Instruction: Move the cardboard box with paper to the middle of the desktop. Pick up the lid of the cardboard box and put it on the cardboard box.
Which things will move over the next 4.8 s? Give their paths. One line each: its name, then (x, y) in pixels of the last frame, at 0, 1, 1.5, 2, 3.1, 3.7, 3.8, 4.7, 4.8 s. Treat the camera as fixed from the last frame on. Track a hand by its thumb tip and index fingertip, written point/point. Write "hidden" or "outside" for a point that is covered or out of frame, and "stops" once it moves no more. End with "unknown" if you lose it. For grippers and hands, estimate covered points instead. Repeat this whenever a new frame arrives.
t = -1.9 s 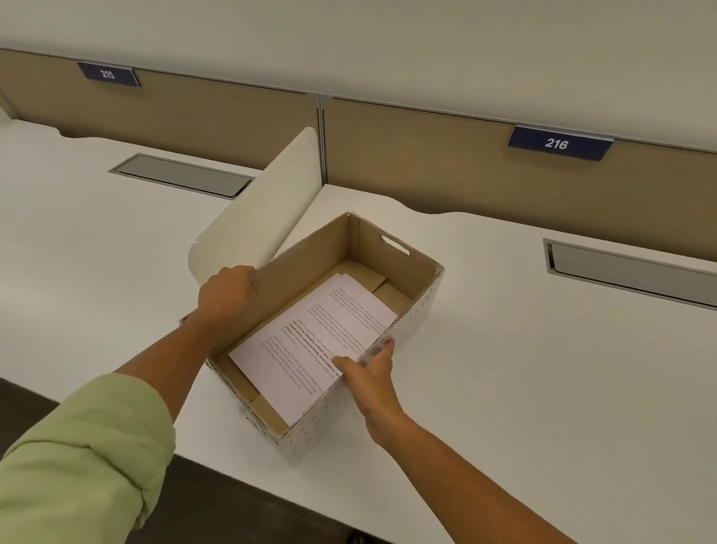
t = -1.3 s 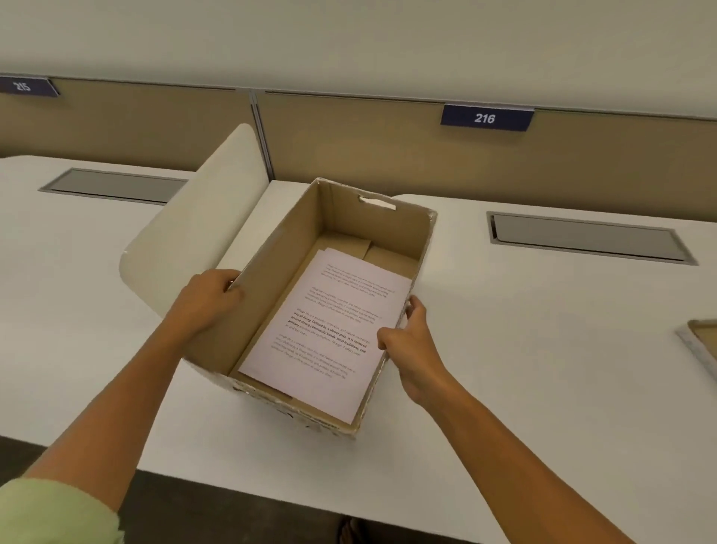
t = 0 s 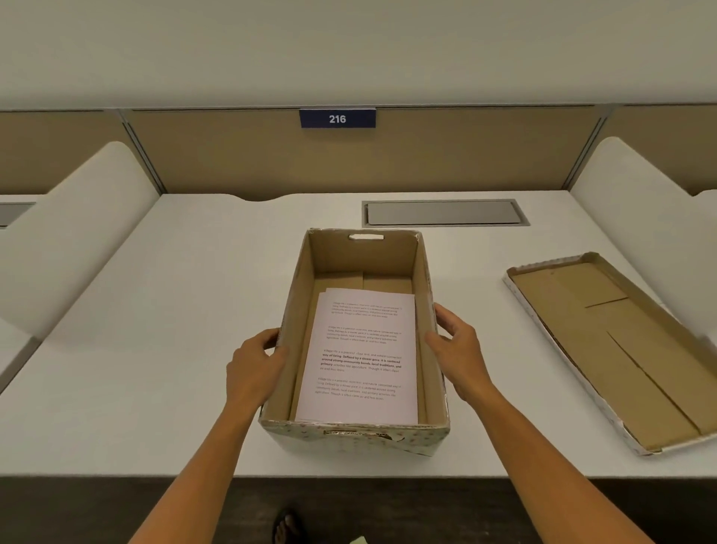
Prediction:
cardboard box with papers: (358, 342) (363, 342) (367, 344) (345, 334) stops
heart-patterned box lid: (616, 345) (616, 345) (616, 345) (616, 345) (616, 345) (613, 340) (611, 341) (632, 331) (644, 333)
left hand: (288, 338)/(285, 328) (289, 333)/(284, 327) (294, 332)/(286, 319) (341, 358)/(319, 317) (600, 361)/(577, 331) (583, 347)/(554, 322) (575, 350)/(556, 324) (563, 309)/(562, 292) (566, 313)/(567, 293)
right hand: (421, 323)/(424, 299) (424, 321)/(432, 308) (424, 323)/(431, 309) (461, 333)/(465, 317) (692, 369)/(694, 347) (673, 338)/(680, 329) (675, 338)/(674, 333) (708, 331)/(703, 316) outside/(705, 316)

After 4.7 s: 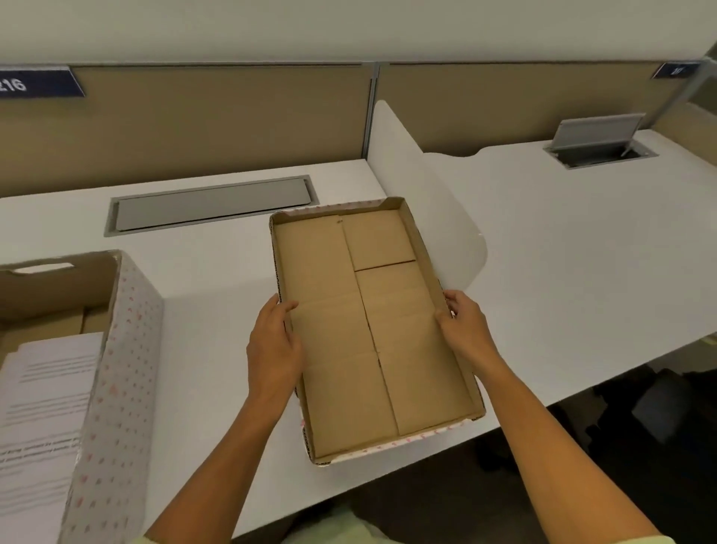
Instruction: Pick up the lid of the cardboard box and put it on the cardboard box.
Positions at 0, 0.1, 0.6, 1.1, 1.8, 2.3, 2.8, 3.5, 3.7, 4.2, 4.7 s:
heart-patterned box lid: (370, 325) (371, 330) (379, 391) (356, 431) (215, 447) (14, 395) outside outside outside outside outside
left hand: (292, 321)/(294, 299) (286, 329)/(289, 303) (326, 384)/(310, 348) (464, 433)/(410, 369) (210, 405)/(170, 366) outside outside outside outside outside outside
right hand: (436, 309)/(437, 291) (439, 316)/(429, 296) (456, 372)/(448, 347) (412, 457)/(426, 395) outside/(270, 414) (197, 382)/(298, 279) outside/(138, 325) outside outside outside/(45, 322) (38, 365)/(92, 331)

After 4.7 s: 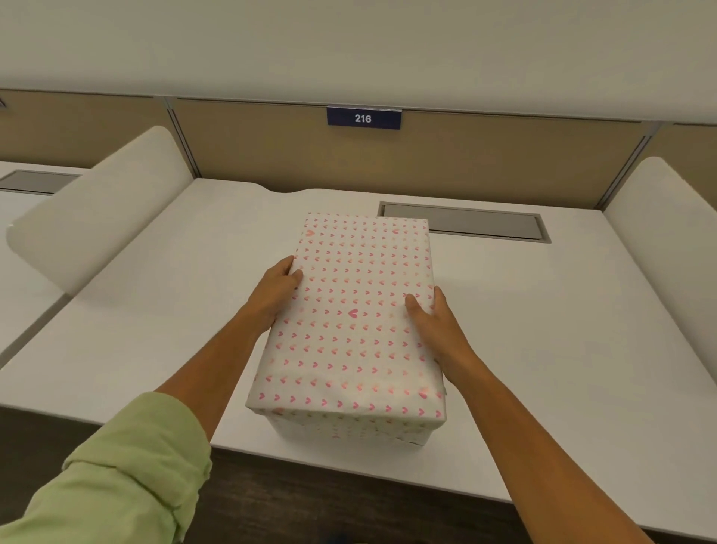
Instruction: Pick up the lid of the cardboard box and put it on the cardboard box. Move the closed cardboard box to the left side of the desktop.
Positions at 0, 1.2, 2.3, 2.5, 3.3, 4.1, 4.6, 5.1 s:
cardboard box with papers: (353, 353) (353, 353) (353, 353) (353, 353) (353, 353) (355, 345) (349, 341) (323, 314)
heart-patterned box lid: (354, 308) (354, 307) (357, 313) (357, 312) (356, 316) (355, 311) (353, 304) (328, 278)
left hand: (298, 272)/(304, 263) (298, 331)/(288, 306) (312, 305)/(299, 278) (314, 304)/(301, 276) (348, 274)/(336, 245) (305, 289)/(302, 299) (295, 302)/(299, 315) (265, 263)/(268, 281)
right hand: (407, 294)/(421, 285) (414, 354)/(418, 337) (390, 326)/(425, 294) (388, 321)/(423, 291) (374, 275)/(412, 251) (414, 319)/(433, 317) (411, 316)/(401, 325) (394, 292)/(383, 296)

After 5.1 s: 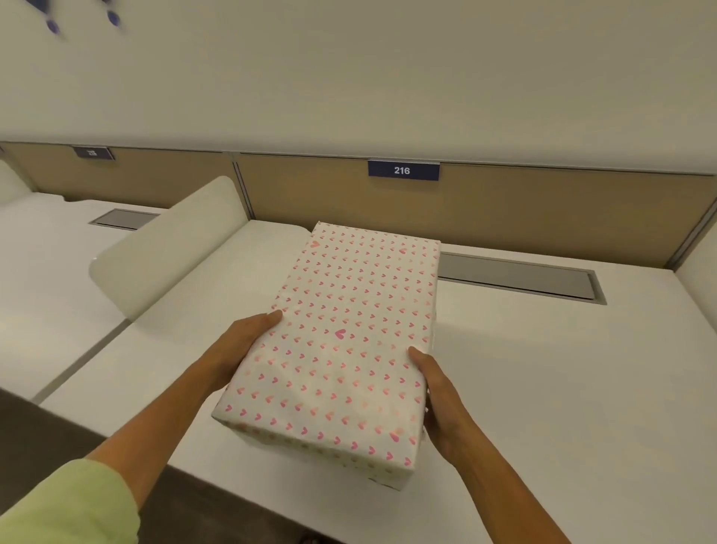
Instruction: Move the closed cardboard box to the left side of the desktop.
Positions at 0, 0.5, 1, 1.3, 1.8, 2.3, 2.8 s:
cardboard box with papers: (338, 365) (281, 311) (226, 258) (207, 236) (210, 231) (224, 242) (228, 246)
heart-patterned box lid: (342, 331) (282, 281) (223, 231) (205, 210) (208, 207) (223, 220) (227, 224)
left hand: (283, 313)/(286, 328) (226, 259)/(234, 274) (180, 210)/(189, 228) (170, 191)/(177, 207) (177, 194)/(184, 211) (197, 207)/(201, 221) (201, 212)/(202, 220)
right hand: (406, 353)/(399, 354) (333, 299)/(337, 302) (258, 245)/(268, 251) (228, 219)/(247, 225) (226, 212)/(243, 219) (241, 222)/(257, 229) (246, 228)/(260, 234)

